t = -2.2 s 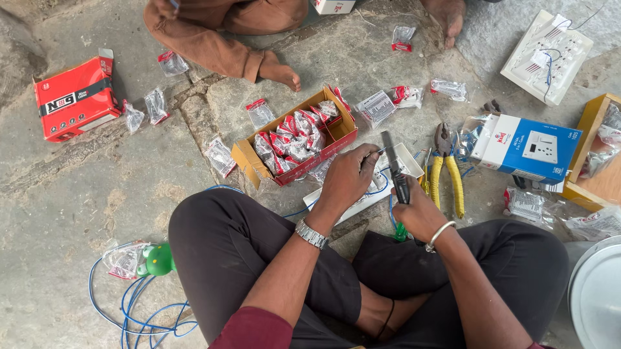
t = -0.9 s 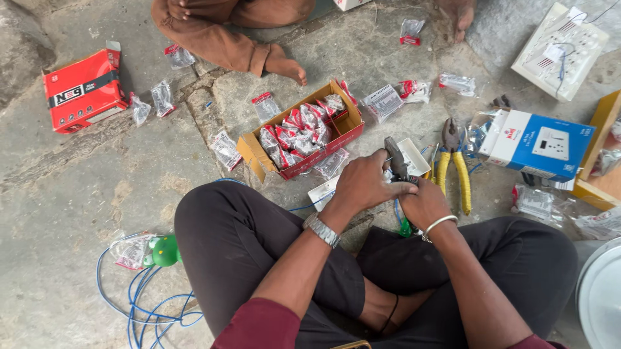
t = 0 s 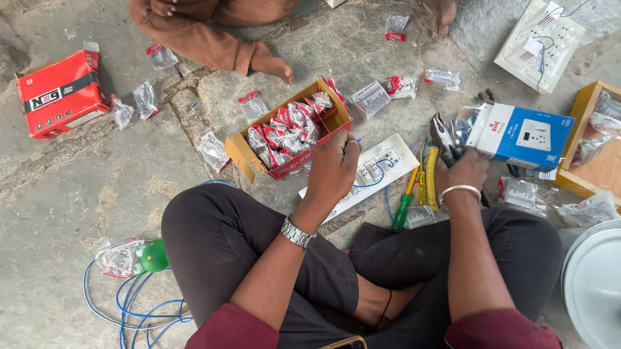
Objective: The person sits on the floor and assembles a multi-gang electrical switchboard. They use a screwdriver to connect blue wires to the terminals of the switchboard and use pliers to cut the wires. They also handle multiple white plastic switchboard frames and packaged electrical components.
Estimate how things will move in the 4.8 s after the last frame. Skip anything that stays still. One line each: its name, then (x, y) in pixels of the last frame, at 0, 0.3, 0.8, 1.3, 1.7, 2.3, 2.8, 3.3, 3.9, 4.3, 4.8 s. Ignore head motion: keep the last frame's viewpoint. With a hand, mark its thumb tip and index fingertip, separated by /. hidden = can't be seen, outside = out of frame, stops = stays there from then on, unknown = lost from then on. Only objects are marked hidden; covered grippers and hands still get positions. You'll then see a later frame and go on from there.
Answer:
small yellow screwdriver: (422, 182) (422, 182) hidden hidden hidden hidden hidden hidden hidden hidden (438, 162)
blue wire length: (357, 143) (380, 171) (383, 165) (292, 174) (286, 168) (295, 194) (297, 199) (297, 212) (374, 171) (359, 195) (336, 196)
left hand: (356, 143)/(355, 149) (381, 160)/(379, 169) (382, 174)/(383, 178) (362, 167)/(363, 171) (352, 161)/(347, 163) (373, 174)/(370, 170) (377, 173)/(377, 165) (378, 168)/(374, 167) (373, 176)/(369, 175) (362, 199)/(359, 205) (343, 205)/(342, 211)
right hand: (436, 162)/(469, 149) (392, 174)/(400, 149) (397, 165)/(396, 165) (381, 170)/(381, 170) (383, 180)/(381, 166) (383, 174)/(384, 166) (384, 176)/(383, 174) (387, 165)/(388, 156) (381, 172)/(381, 169) (370, 192)/(367, 181) (429, 182)/(436, 177)

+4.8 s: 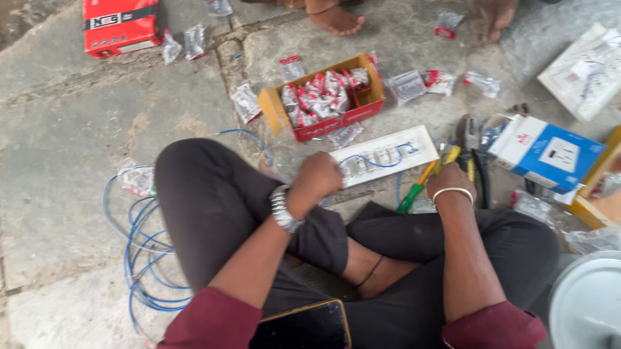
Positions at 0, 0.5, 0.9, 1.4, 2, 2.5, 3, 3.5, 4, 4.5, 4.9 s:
small yellow screwdriver: (444, 158) (447, 164) (367, 159) (364, 156) (364, 155) (362, 155) (353, 159) (346, 161) (355, 160) (356, 160) (350, 160)
blue wire length: (338, 167) (333, 141) (329, 121) (332, 119) (352, 133) stops
left hand: (342, 177)/(339, 183) (349, 175)/(349, 177) (330, 128)/(330, 133) (331, 124)/(332, 130) (352, 138)/(351, 142) stops
right hand: (431, 178)/(440, 176) (443, 165)/(457, 164) (359, 156)/(365, 152) (358, 156)/(364, 153) (362, 155)/(367, 151) (347, 153)/(365, 153) (348, 164)/(355, 148) (344, 164)/(347, 155) (350, 161)/(361, 162) (351, 156)/(370, 163) (349, 163)/(359, 158)

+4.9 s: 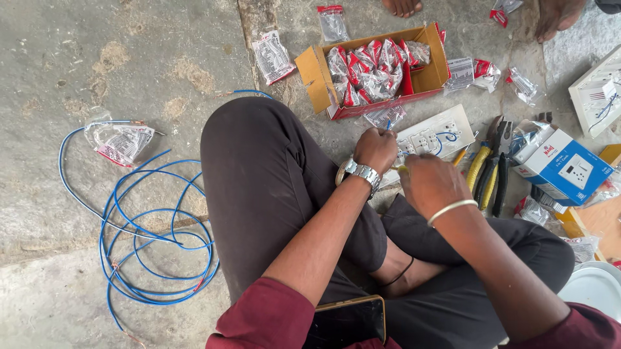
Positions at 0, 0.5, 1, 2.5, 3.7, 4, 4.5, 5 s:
small yellow screwdriver: (401, 169) (399, 168) (399, 166) (452, 164) (449, 160) (447, 162) (434, 166) (427, 180)
long white multi-gang switchboard: (420, 144) (420, 144) (420, 144) (446, 164) (426, 164) (427, 164) (426, 164) (419, 162)
blue wire length: (389, 126) (390, 125) (389, 124) (413, 164) (399, 158) (399, 157) (394, 155) (387, 154)
left hand: (390, 132)/(387, 138) (391, 132)/(389, 138) (392, 132)/(390, 138) (414, 172)/(405, 170) (378, 185)/(373, 188) (380, 182)/(375, 185) (381, 180)/(375, 174) (377, 179)/(373, 181)
right hand: (400, 173)/(410, 168) (405, 166)/(416, 172) (405, 163)/(423, 178) (429, 163)/(432, 156) (432, 162)/(431, 158) (430, 163)/(429, 160) (421, 169)/(420, 164) (426, 187)/(432, 175)

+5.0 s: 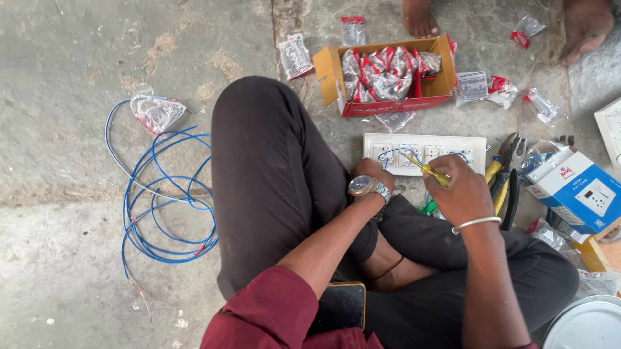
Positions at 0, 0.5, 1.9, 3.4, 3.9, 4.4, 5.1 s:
small yellow screwdriver: (428, 170) (417, 158) (400, 153) hidden hidden hidden hidden
left hand: (384, 173)/(381, 175) (390, 171)/(386, 172) (397, 168)/(390, 167) (398, 171)/(390, 169) (399, 173)/(390, 170) (399, 174)/(389, 170) (389, 160)/(384, 148)
right hand: (426, 176)/(433, 166) (413, 163)/(416, 153) (403, 157)/(415, 154) (412, 157)/(413, 145) (406, 162)/(420, 163) (410, 157)/(417, 153) (405, 164)/(409, 162)

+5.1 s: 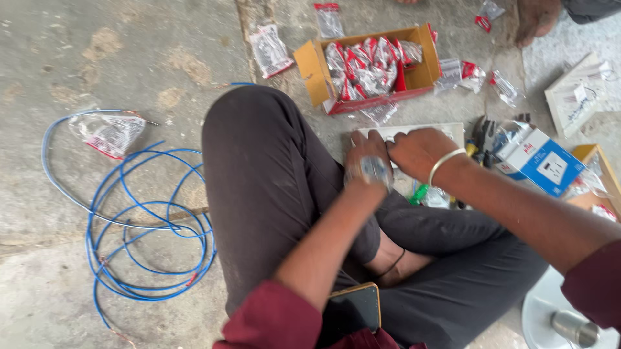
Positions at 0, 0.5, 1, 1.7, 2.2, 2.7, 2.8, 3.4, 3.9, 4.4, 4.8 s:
small yellow screwdriver: hidden (397, 166) (399, 170) (392, 168) (393, 169) (438, 149) (418, 148) (420, 150) (410, 176) stops
long white multi-gang switchboard: (408, 145) (414, 140) (420, 140) (411, 139) (412, 138) (418, 134) (414, 132) (413, 131) (410, 127) (402, 122) (420, 126)
blue wire length: (392, 150) (397, 153) (397, 153) (397, 153) (397, 153) (392, 157) (391, 153) (401, 141) (409, 131) (424, 156) (465, 137)
left hand: (381, 151)/(376, 138) (378, 140)/(375, 134) (383, 160)/(379, 141) (381, 155)/(373, 137) (379, 159)/(370, 132) (370, 170)/(358, 141) (366, 162)/(359, 151) (352, 136)/(347, 133) (385, 126)/(370, 125) (363, 135)/(358, 121) (409, 134)/(413, 117)
right hand: (404, 156)/(407, 153) (406, 177)/(406, 169) (411, 186)/(410, 175) (399, 181)/(398, 171) (396, 178)/(404, 178) (426, 151)/(428, 148) (406, 152)/(413, 151) (411, 153)/(419, 150) (374, 167)/(390, 142) (452, 187)/(446, 185) (464, 140)/(460, 139)

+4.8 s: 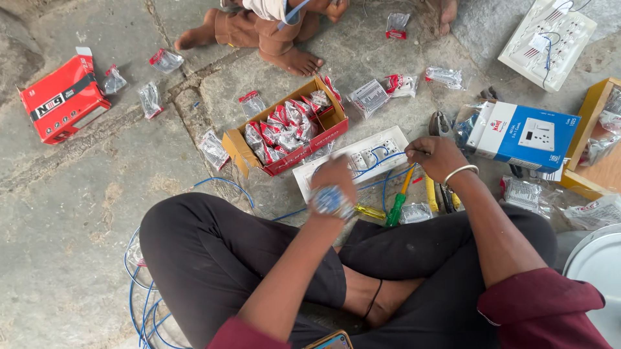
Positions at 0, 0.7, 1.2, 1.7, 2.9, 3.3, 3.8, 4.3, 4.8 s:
black-handled pliers: (442, 136) (443, 162) (442, 182) (416, 190) (414, 200) (467, 185) (440, 168) (409, 179) (435, 178)
long white multi-gang switchboard: (353, 165) (352, 169) (358, 164) (363, 164) (371, 165) (371, 165) (371, 165) (371, 165) (378, 156)
blue wire length: (378, 164) (392, 185) (398, 164) (406, 158) (409, 126) (413, 136) (424, 133) (382, 149) (364, 171)
left hand: (346, 176)/(344, 160) (396, 158)/(394, 151) (400, 144)/(396, 139) (408, 145)/(403, 142) (398, 130)/(391, 127) (415, 141)/(410, 138) (420, 145)/(421, 138) (376, 159)/(375, 147) (363, 194)/(345, 142)
right hand: (409, 154)/(409, 153) (422, 182)/(464, 165) (441, 194)/(428, 178) (427, 209)/(389, 187) (408, 225)/(392, 199) (457, 200)/(439, 168) (424, 208)/(421, 180) (409, 218)/(413, 176) (422, 192)/(423, 184)

